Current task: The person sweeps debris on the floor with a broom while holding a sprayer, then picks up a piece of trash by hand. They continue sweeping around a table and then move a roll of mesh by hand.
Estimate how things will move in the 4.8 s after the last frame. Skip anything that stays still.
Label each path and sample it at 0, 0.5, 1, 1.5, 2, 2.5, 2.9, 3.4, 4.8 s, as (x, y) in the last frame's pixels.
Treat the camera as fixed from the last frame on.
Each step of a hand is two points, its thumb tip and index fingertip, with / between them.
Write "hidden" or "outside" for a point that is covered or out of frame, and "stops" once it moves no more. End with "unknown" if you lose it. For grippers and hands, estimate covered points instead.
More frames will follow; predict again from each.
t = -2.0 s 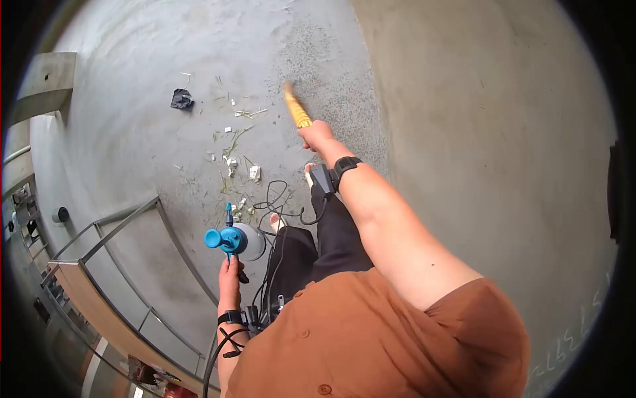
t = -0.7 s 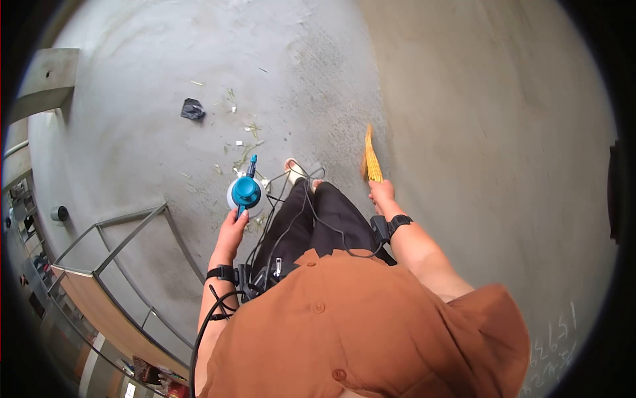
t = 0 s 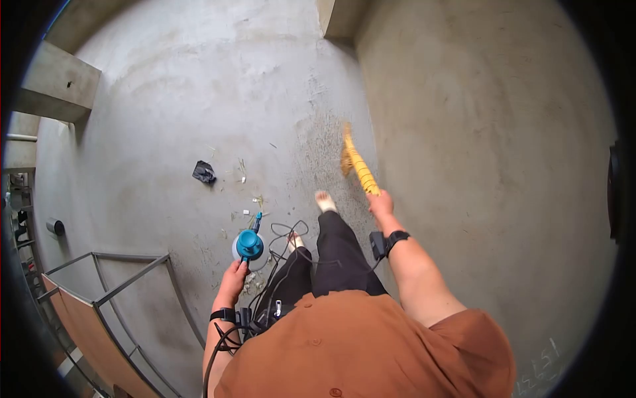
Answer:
straw broom: (359, 166) (336, 136) (328, 100) (283, 75) (279, 121) (228, 168) (276, 220) (255, 248) (254, 286)
blue and white pump sprayer: (249, 247) (252, 236) (269, 204) (265, 229) (274, 265) (285, 290) (292, 309) (312, 330) (354, 313)
left hand: (246, 264)/(249, 264) (252, 248)/(258, 254) (267, 225)/(273, 228) (273, 245)/(279, 248) (279, 276)/(289, 278) (293, 300)/(300, 297) (302, 316)/(305, 313) (323, 335)/(330, 330) (364, 315)/(364, 306)
right hand: (367, 194)/(371, 194) (342, 158)/(346, 159) (347, 122)/(352, 119) (298, 86)/(303, 87) (300, 130)/(304, 128) (272, 173)/(276, 173) (302, 203)/(306, 204) (278, 234)/(285, 230) (262, 270)/(256, 263)

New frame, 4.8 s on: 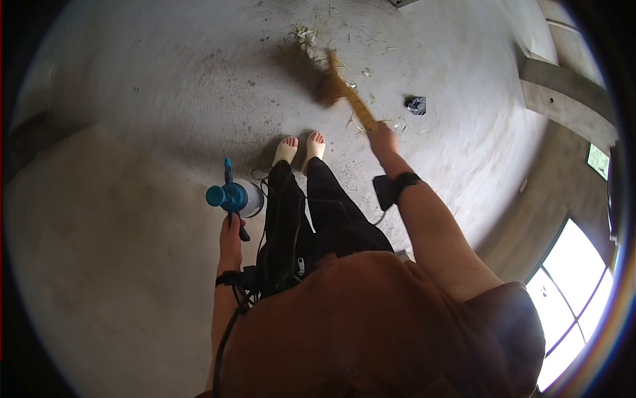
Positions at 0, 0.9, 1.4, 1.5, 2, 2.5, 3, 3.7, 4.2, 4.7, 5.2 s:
straw broom: (347, 94) (278, 128) (422, 116) (415, 122) (414, 174) (399, 204) (464, 161) (384, 75) (231, 34) (386, 49) (375, 67)
blue and white pump sprayer: (237, 197) (245, 199) (277, 192) (281, 187) (309, 187) (317, 191) (305, 189) (202, 184) (176, 149) (191, 115) (200, 105)
pile of paper scraps and grass: (306, 40) (306, 40) (306, 40) (306, 40) (306, 40) (306, 40) (306, 40) (306, 40) (306, 40) (359, 53) (400, 57)
left hand: (233, 215)/(241, 216) (242, 217)/(245, 216) (276, 214)/(266, 209) (279, 210)/(268, 204) (302, 210)/(287, 203) (309, 207)/(295, 211) (294, 212)/(284, 215) (203, 209)/(203, 209) (170, 167)/(178, 173) (183, 132)/(186, 139) (192, 123)/(190, 125)
right hand: (366, 131)/(372, 128) (301, 157)/(304, 145) (422, 157)/(429, 152) (421, 171)/(428, 162) (417, 199)/(418, 197) (409, 225)/(409, 223) (445, 197)/(444, 199) (402, 126)/(405, 144) (250, 58)/(256, 71) (377, 84)/(388, 90) (388, 106)/(390, 114)

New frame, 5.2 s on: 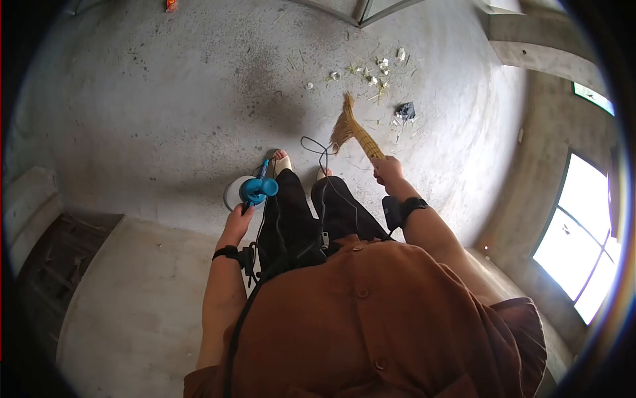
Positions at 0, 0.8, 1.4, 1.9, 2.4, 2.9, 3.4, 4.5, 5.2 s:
straw broom: (357, 131) (315, 109) (338, 87) (383, 80) (344, 67) (334, 22) (337, 43) (111, 3) (218, 1)
blue and white pump sprayer: (249, 192) (247, 197) (248, 168) (225, 129) (186, 105) (153, 109) (126, 165) (75, 92) (88, 118)
left hand: (251, 207)/(246, 206) (245, 210)/(245, 214) (240, 185)/(245, 191) (217, 144)/(215, 149) (182, 121)/(180, 124) (150, 129)/(153, 138) (128, 171)/(146, 179) (70, 106)/(76, 109) (80, 124)/(86, 132)
right hand: (372, 159)/(375, 163) (337, 130)/(339, 137) (354, 112)/(354, 116) (376, 98)/(374, 105) (362, 90)/(360, 96) (365, 57)/(364, 63) (359, 59)/(360, 70) outside (236, 1)/(240, 3)

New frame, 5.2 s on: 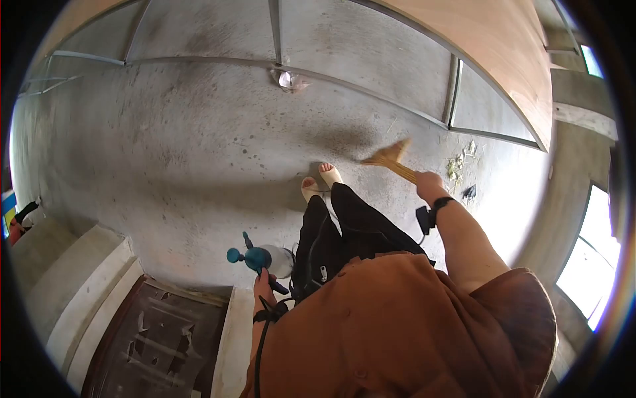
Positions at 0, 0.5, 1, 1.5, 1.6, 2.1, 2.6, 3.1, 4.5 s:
straw broom: (394, 164) (393, 150) (270, 94) (331, 125) (343, 132) (361, 134) (299, 147) (294, 138) (294, 138)
blue and white pump sprayer: (266, 260) (259, 218) (278, 212) (279, 209) (278, 202) (283, 164) (268, 143) (273, 170) (279, 163)
left hand: (262, 268)/(269, 273) (264, 238)/(261, 238) (277, 232)/(280, 236) (281, 227)/(280, 230) (279, 220)/(279, 224) (281, 181)/(284, 189) (267, 158)/(274, 162) (278, 189)/(281, 188) (281, 179)/(278, 177)
right hand: (419, 182)/(417, 179) (420, 186)/(417, 173) (322, 114)/(314, 105) (377, 154)/(374, 143) (387, 161)/(385, 150) (414, 165)/(408, 148) (359, 148)/(352, 139) (299, 101)/(299, 98) (342, 112)/(342, 113)

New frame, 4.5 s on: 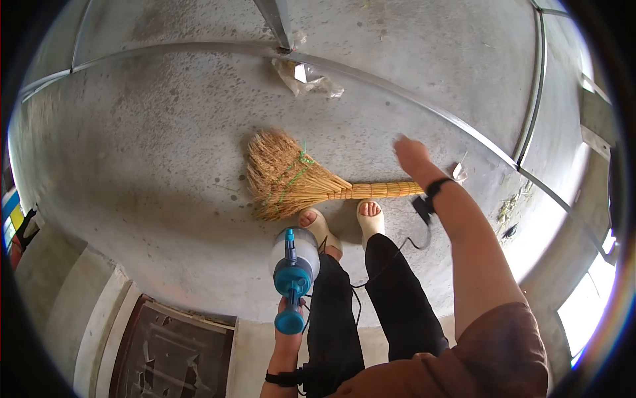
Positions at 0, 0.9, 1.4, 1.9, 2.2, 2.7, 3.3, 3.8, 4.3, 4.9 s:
straw broom: (318, 185) (318, 185) (318, 185) (318, 185) (318, 185) (319, 186) (458, 204) (513, 258) (454, 69) (576, 245)
blue and white pump sprayer: (294, 267) (282, 267) (277, 263) (267, 270) (276, 269) (280, 277) (305, 289) (334, 322) (336, 316) (350, 337)
clear plastic wrapper with yellow patch: (310, 82) (302, 73) (304, 80) (292, 78) stops
left hand: (298, 306)/(292, 291) (289, 304)/(284, 291) (278, 303)/(277, 291) (273, 305)/(271, 293) (280, 305)/(276, 293) (284, 310)/(281, 300) (305, 324)/(298, 307) (333, 357)/(328, 335) (338, 351)/(328, 330) (348, 367)/(334, 350)
right hand: (402, 151)/(400, 150) (320, 99)/(319, 99) (325, 130)/(327, 130) (425, 221)/(426, 221) (469, 188)/(470, 188) (382, 195)/(382, 190) (486, 240)/(493, 223) (498, 308)/(507, 285) (467, 177)/(468, 132) (528, 279)/(537, 261)

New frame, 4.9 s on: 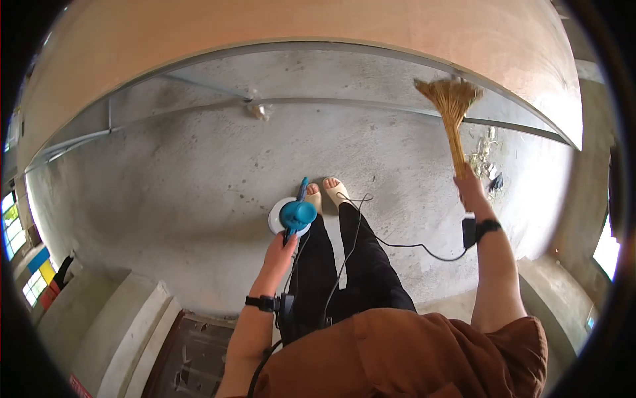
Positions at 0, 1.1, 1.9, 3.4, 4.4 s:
straw broom: (452, 119) (458, 161) (82, 90) (127, 175) (130, 118)
blue and white pump sprayer: (292, 217) (211, 286) (153, 202) (164, 239) (173, 232)
left hand: (294, 237)/(290, 236) (200, 308)/(221, 307) (145, 223)/(161, 222) (163, 253)/(176, 257) (173, 245)/(187, 244)
right hand: (455, 178)/(463, 164) (445, 140)/(423, 145) (287, 40)/(273, 51) (223, 139)/(227, 132) (202, 84)/(207, 68)

